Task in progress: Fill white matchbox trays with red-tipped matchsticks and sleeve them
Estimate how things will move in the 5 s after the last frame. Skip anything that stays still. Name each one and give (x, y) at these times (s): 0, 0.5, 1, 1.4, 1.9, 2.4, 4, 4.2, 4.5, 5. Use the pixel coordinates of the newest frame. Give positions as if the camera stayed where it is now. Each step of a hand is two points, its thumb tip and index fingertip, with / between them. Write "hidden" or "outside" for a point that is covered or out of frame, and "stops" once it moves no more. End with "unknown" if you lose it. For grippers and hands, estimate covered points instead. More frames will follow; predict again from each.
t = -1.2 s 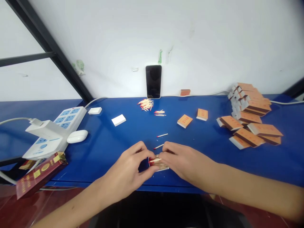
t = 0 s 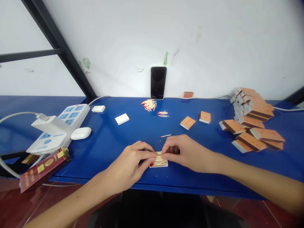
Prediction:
white matchbox tray with matches: (159, 160) (158, 158) (158, 157) (159, 158) (157, 158) (156, 148) hidden hidden hidden hidden
orange matchbox sleeve: (188, 123) (188, 123) (188, 123) (188, 123) (188, 123) (169, 153) (252, 127) (248, 131) stops
orange matchbox sleeve: (205, 117) (205, 117) (205, 117) (205, 117) (205, 117) (205, 117) (205, 117) (205, 117) (206, 116) (210, 125)
empty white matchbox tray: (122, 119) (122, 119) (122, 119) (122, 119) (122, 119) (122, 119) (126, 119) (138, 129) (159, 132) (162, 136)
red-tipped matchstick: (165, 136) (164, 137) (160, 154) hidden hidden hidden hidden hidden hidden hidden
left hand: (154, 158)/(161, 160) (156, 132)/(160, 133) (149, 159)/(151, 145) (154, 169)/(157, 152) (152, 167)/(156, 150) (151, 156)/(157, 145) (129, 123)/(129, 113) (138, 132)/(143, 126) (160, 131)/(166, 127) (158, 124)/(165, 125)
right hand: (163, 156)/(164, 159) (170, 136)/(170, 139) (169, 153)/(167, 156) (173, 149)/(170, 150) (169, 141)/(165, 140) (174, 157)/(165, 144) (247, 129)/(245, 122) unknown

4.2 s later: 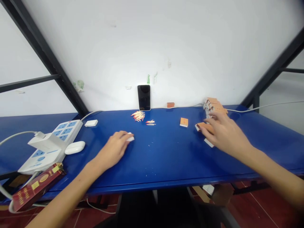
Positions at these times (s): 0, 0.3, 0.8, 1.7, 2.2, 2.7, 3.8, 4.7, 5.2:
empty white matchbox tray: (130, 138) (147, 138) (156, 153) stops
pile of red-tipped matchsticks: (139, 116) (139, 116) (139, 116) (141, 116) (146, 123) stops
small cluster of red-tipped matchsticks: (151, 123) (151, 123) (150, 122) (144, 120) hidden hidden hidden hidden hidden
left hand: (130, 140)/(133, 135) (147, 137)/(153, 134) (146, 132)/(152, 132) (142, 112)/(141, 115) (147, 118)/(148, 123) (152, 149)/(148, 140) (143, 130)/(145, 128) (144, 131)/(147, 132) (140, 130)/(143, 129)

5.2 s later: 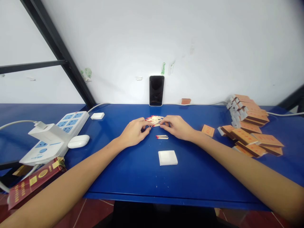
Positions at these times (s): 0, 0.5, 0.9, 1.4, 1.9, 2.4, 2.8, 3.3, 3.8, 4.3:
left hand: (150, 128)/(153, 127) (152, 127)/(155, 125) (157, 125)/(155, 127) (158, 132)/(159, 134) (148, 125)/(149, 125) (155, 125)/(156, 124) (151, 123)/(152, 122) (151, 124)/(151, 126) stops
right hand: (162, 127)/(161, 127) (163, 129)/(163, 131) (166, 122)/(165, 124) (163, 122)/(162, 123) (164, 123)/(164, 126) (164, 133)/(166, 135) (155, 130)/(163, 132) (158, 129)/(159, 130) (155, 126)/(155, 128) (163, 129)/(164, 131)

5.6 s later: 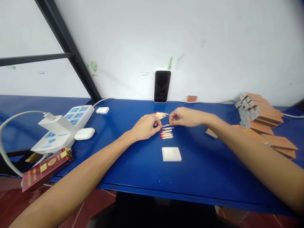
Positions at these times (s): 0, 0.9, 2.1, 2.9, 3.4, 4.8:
left hand: (161, 126)/(159, 129) (148, 118)/(150, 118) (159, 125)/(163, 124) (158, 129)/(160, 130) (159, 131)/(159, 133) (154, 129)/(156, 131)
right hand: (172, 124)/(173, 126) (161, 123)/(162, 124) (171, 123)/(171, 125) (173, 132)/(173, 133) (164, 121)/(162, 122) (174, 132)/(175, 133)

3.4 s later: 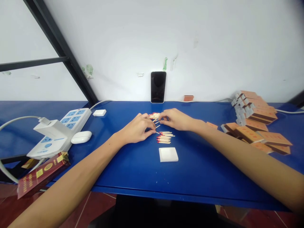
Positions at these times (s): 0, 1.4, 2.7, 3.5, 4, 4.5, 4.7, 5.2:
left hand: (155, 132)/(156, 134) (151, 130)/(153, 132) (151, 119)/(149, 120) (149, 118)/(151, 118) (154, 121)/(155, 123) (156, 123)/(157, 126) (154, 125)/(156, 126) (151, 122)/(149, 121)
right hand: (161, 122)/(160, 122) (170, 132)/(172, 133) (165, 124)/(162, 126) (159, 118)/(159, 121) (166, 122)/(167, 125) (169, 125)/(170, 129) (173, 127)/(173, 131) (161, 119)/(158, 120)

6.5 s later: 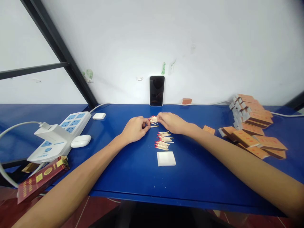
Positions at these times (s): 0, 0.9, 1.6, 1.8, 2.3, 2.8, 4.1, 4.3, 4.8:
left hand: (149, 127)/(150, 129) (148, 124)/(148, 123) (149, 123)/(148, 123) (149, 123)/(147, 123) (157, 128)/(157, 129) (148, 120)/(149, 121) (150, 123)/(151, 122) (150, 123)/(150, 124) (153, 125)/(153, 126)
right hand: (159, 120)/(159, 122) (169, 132)/(170, 134) (155, 123)/(156, 125) (156, 123)/(157, 125) (159, 122)/(159, 124) (162, 127)/(163, 130) (164, 126)/(164, 128) (161, 119)/(160, 120) (160, 125)/(161, 127)

